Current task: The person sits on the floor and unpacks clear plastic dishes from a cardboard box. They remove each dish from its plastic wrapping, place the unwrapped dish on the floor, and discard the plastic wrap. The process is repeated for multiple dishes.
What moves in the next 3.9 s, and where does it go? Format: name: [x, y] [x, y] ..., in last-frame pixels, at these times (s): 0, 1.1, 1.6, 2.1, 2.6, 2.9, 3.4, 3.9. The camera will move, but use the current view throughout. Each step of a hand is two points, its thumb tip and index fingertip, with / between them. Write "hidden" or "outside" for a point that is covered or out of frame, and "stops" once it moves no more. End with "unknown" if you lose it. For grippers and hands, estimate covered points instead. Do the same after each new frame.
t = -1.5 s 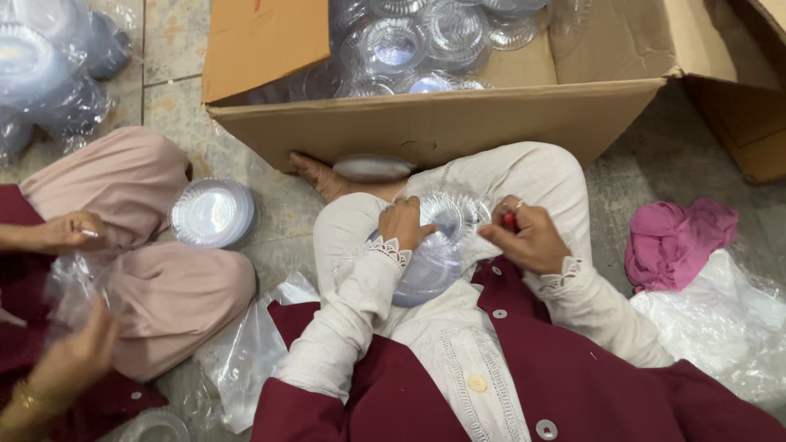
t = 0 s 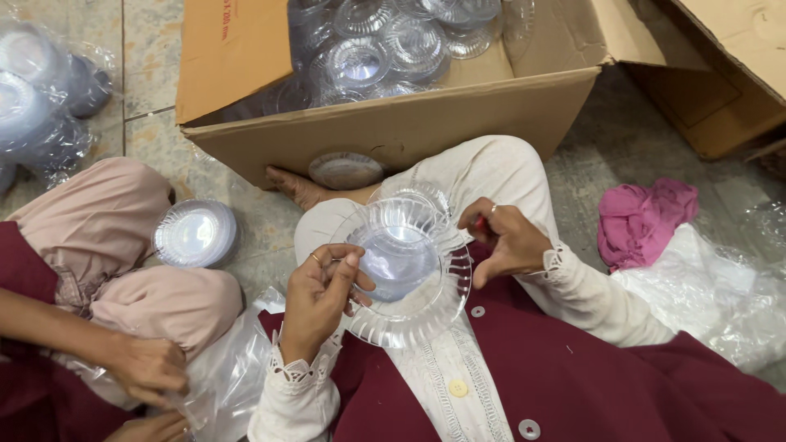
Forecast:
red-handled cutter: [481, 226] [474, 252] [476, 222] [466, 226] [459, 233] [456, 227] [453, 214] [456, 219]
clear ribbed plastic plate: [400, 273] [424, 339] [400, 224] [384, 252] [379, 242] [379, 230] [379, 220] [379, 221]
left hand: [352, 257]/[361, 252] [402, 285]/[409, 288] [383, 251]/[374, 217] [356, 259]/[368, 250] [353, 253]/[363, 243] [354, 248]/[364, 235] [360, 240]/[364, 226] [360, 239]/[367, 226]
right hand: [478, 286]/[468, 224] [521, 321]/[471, 263] [456, 229]/[456, 239] [463, 292]/[460, 228] [460, 288]/[463, 241] [449, 273]/[460, 233] [444, 273]/[455, 219] [447, 271]/[448, 215]

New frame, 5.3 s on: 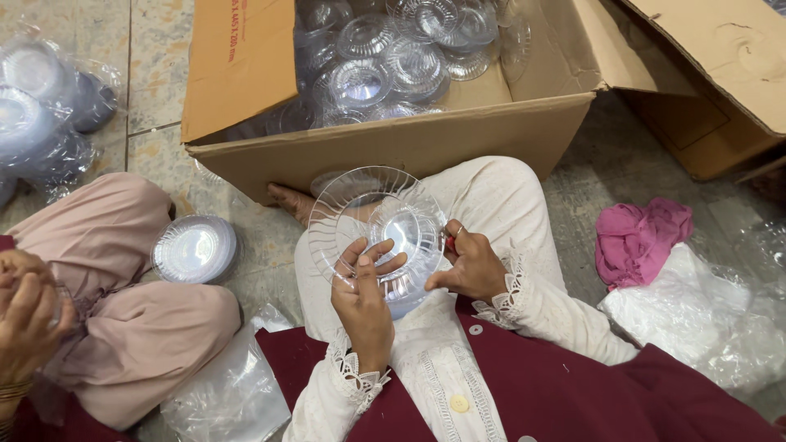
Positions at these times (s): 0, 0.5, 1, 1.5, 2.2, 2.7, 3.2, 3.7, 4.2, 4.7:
red-handled cutter: [450, 243] [441, 243] [437, 251] [431, 255] [422, 265] [478, 222] [433, 235] [421, 251] [418, 257] [416, 256]
clear ribbed plastic plate: [376, 233] [369, 231] [369, 244] [363, 239] [360, 230] [400, 228] [374, 244] [364, 251] [362, 247] [355, 245]
left hand: [362, 259]/[367, 243] [363, 258]/[364, 243] [360, 265]/[362, 251] [366, 266]/[375, 247] [370, 259]/[374, 239] [378, 256]/[385, 243] [349, 260]/[361, 251] [353, 271]/[360, 262] [354, 267]/[359, 256] [356, 268]/[357, 253]
right hand: [429, 286]/[446, 240] [423, 273]/[439, 240] [414, 283]/[436, 247] [408, 284]/[435, 256] [406, 278]/[423, 256] [448, 219]/[452, 220] [416, 276]/[423, 229] [410, 271]/[423, 254] [398, 268]/[412, 254] [397, 264]/[411, 255]

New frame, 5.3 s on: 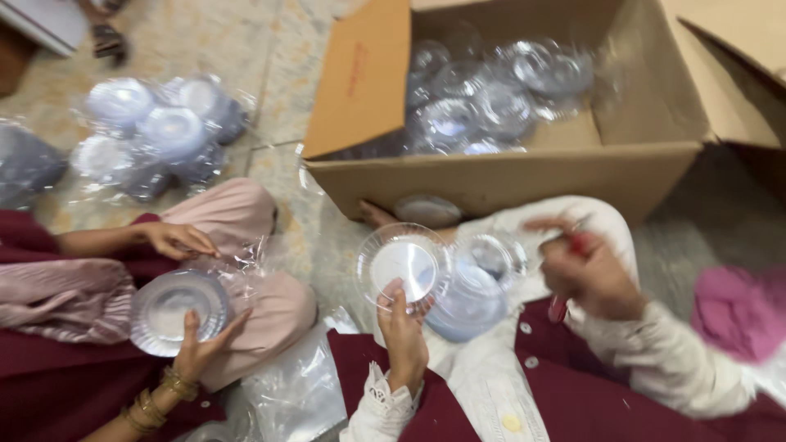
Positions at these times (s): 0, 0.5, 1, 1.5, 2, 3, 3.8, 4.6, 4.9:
red-handled cutter: [570, 264] [626, 308] [522, 268] [522, 283] [516, 295] [543, 279] [511, 268] [513, 268] [482, 204]
clear ribbed plastic plate: [403, 270] [421, 261] [451, 268] [451, 315] [444, 312] [479, 276] [442, 258] [430, 237] [420, 238]
left hand: [400, 293]/[401, 281] [416, 288]/[422, 278] [432, 291]/[439, 282] [424, 314]/[428, 299] [416, 312]/[418, 299] [154, 377]/[72, 310] [409, 268]/[419, 264] [412, 226]/[413, 230] [387, 244]/[386, 236]
right hand: [550, 258]/[529, 230] [580, 332]/[546, 265] [499, 269]/[498, 256] [529, 342]/[524, 289] [517, 330]/[523, 300] [517, 276]/[520, 277] [486, 306]/[507, 267] [491, 272]/[508, 273] [462, 211]/[473, 204]

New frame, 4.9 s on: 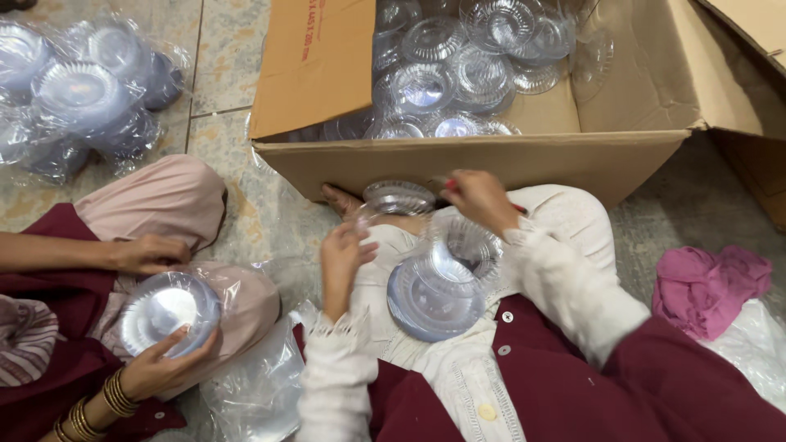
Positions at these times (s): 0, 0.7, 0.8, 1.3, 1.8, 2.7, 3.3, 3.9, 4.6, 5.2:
red-handled cutter: [457, 187] [436, 200] [439, 207] [464, 244] [475, 237] [565, 239] [539, 274] [511, 249] [517, 262] [508, 281]
clear ribbed plastic plate: [391, 221] [357, 248] [351, 250] hidden hidden hidden hidden hidden hidden hidden
small stack of clear plastic plates: [399, 196] [391, 204] [390, 209] [384, 220] [389, 229] [400, 213] stops
clear ribbed plastic plate: hidden hidden hidden hidden [463, 275] [508, 262] [440, 205] [425, 234] [435, 328] [439, 354]
left hand: [356, 229]/[355, 219] [319, 256]/[315, 245] [319, 255]/[314, 245] [353, 229]/[353, 217] [365, 226]/[353, 214] [408, 252]/[403, 237] [435, 248]/[427, 226] [396, 257]/[402, 251] [397, 298]/[407, 301] [407, 312]/[416, 317]
right hand: [436, 194]/[448, 186] [411, 210]/[408, 198] [419, 212]/[417, 205] [447, 256]/[423, 232] [469, 254]/[476, 233] [552, 238]/[560, 229] [519, 247]/[512, 237] [489, 287]/[506, 243] [521, 319]/[517, 267] [537, 351]/[513, 287]

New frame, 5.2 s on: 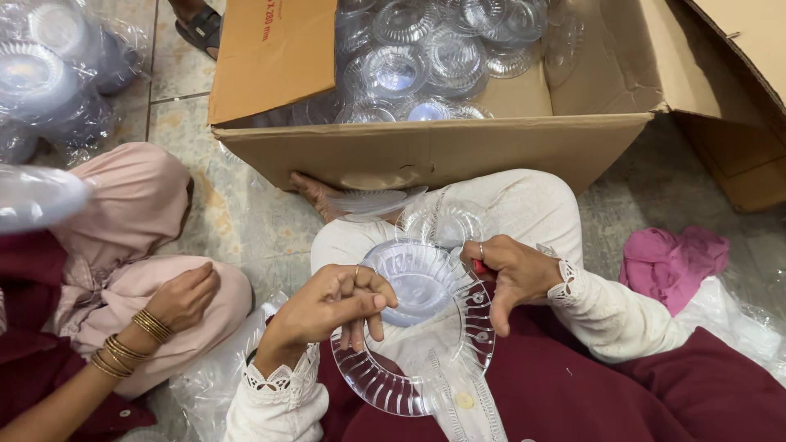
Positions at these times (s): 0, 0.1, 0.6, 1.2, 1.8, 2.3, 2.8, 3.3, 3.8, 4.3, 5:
red-handled cutter: [480, 266] [478, 269] [471, 265] [480, 288] [481, 284] [479, 279] [479, 272] [486, 255] [475, 256] [484, 200] [486, 212]
clear ribbed plastic plate: [413, 340] [411, 340] [398, 335] [409, 327] [407, 313] [401, 295] [405, 263] [416, 244] [408, 219] [400, 176] [421, 206]
left hand: [380, 300]/[390, 304] [378, 299]/[388, 303] [369, 294]/[380, 298] [376, 299]/[386, 305] [372, 292]/[383, 297] [368, 273]/[379, 274] [367, 265]/[379, 263] [382, 259]/[389, 252] [380, 240]/[387, 231] [376, 203]/[387, 189] [393, 221]/[387, 203]
right hand: [508, 333]/[486, 272] [504, 329]/[487, 274] [487, 332]/[481, 274] [492, 340]/[484, 293] [490, 334]/[485, 292] [475, 320]/[479, 283] [469, 303]/[475, 273] [468, 296]/[485, 264] [460, 267]/[478, 260] [468, 185]/[466, 190] [463, 218]/[466, 219]

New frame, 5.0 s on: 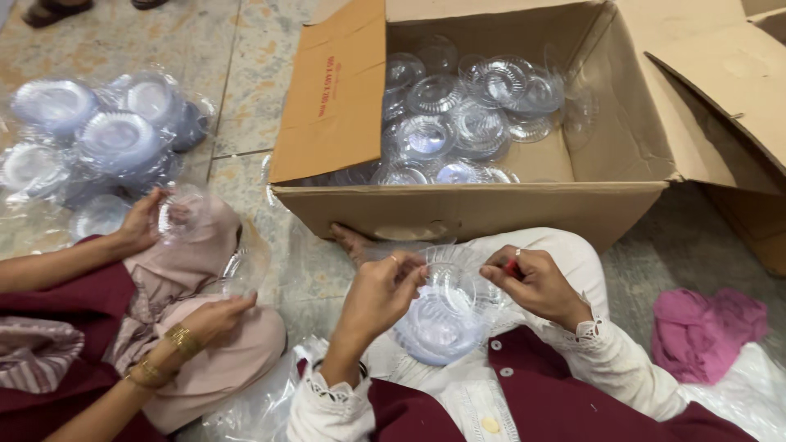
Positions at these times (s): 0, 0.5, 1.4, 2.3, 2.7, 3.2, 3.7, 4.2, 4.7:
red-handled cutter: [511, 266] [511, 233] [491, 246] [493, 237] [481, 258] [514, 263] [541, 278] [508, 223] [457, 140]
clear ribbed plastic plate: [448, 258] [430, 237] [414, 225] [410, 252] hidden hidden hidden hidden hidden
clear ribbed plastic plate: [467, 282] [467, 282] [467, 282] [467, 282] [461, 286] [462, 285] [487, 283] [483, 276] hidden
left hand: [423, 272]/[417, 255] [385, 254]/[403, 248] [387, 251]/[402, 246] [371, 221]/[408, 253] [438, 272]/[427, 260] [409, 266]/[411, 268] [427, 278]/[431, 268] [362, 279]/[365, 275] [420, 295]/[413, 281]
right hand: [488, 271]/[491, 272] [486, 234]/[487, 243] [461, 280]/[483, 238] [477, 244]/[492, 237] [474, 274]/[491, 262] [496, 267]/[498, 269] [521, 258]/[517, 270] [490, 226]/[493, 231] [442, 140]/[441, 147]

